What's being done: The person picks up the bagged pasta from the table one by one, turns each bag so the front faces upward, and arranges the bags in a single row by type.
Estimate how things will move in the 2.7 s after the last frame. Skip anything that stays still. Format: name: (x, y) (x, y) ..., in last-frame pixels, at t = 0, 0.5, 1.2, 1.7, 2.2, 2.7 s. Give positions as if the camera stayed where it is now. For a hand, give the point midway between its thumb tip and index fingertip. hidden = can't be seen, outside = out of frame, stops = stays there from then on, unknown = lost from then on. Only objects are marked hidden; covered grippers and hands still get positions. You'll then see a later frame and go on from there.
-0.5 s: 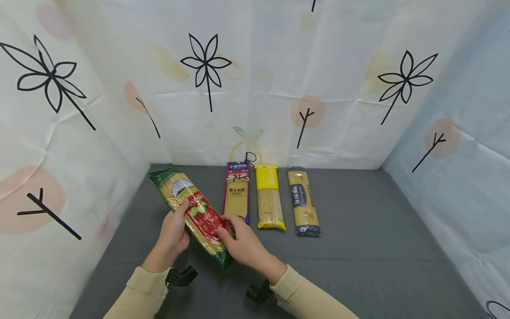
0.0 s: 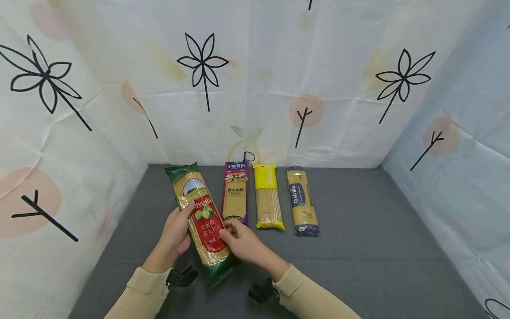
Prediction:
green and red Olivoilà spaghetti bag: (201, 222) (207, 228) (212, 226) (218, 219) (223, 218) (211, 219)
left hand: (191, 199) (197, 204) (208, 207) (213, 204) (219, 215) (206, 213)
right hand: (217, 230) (218, 240) (220, 237) (225, 228) (228, 225) (219, 229)

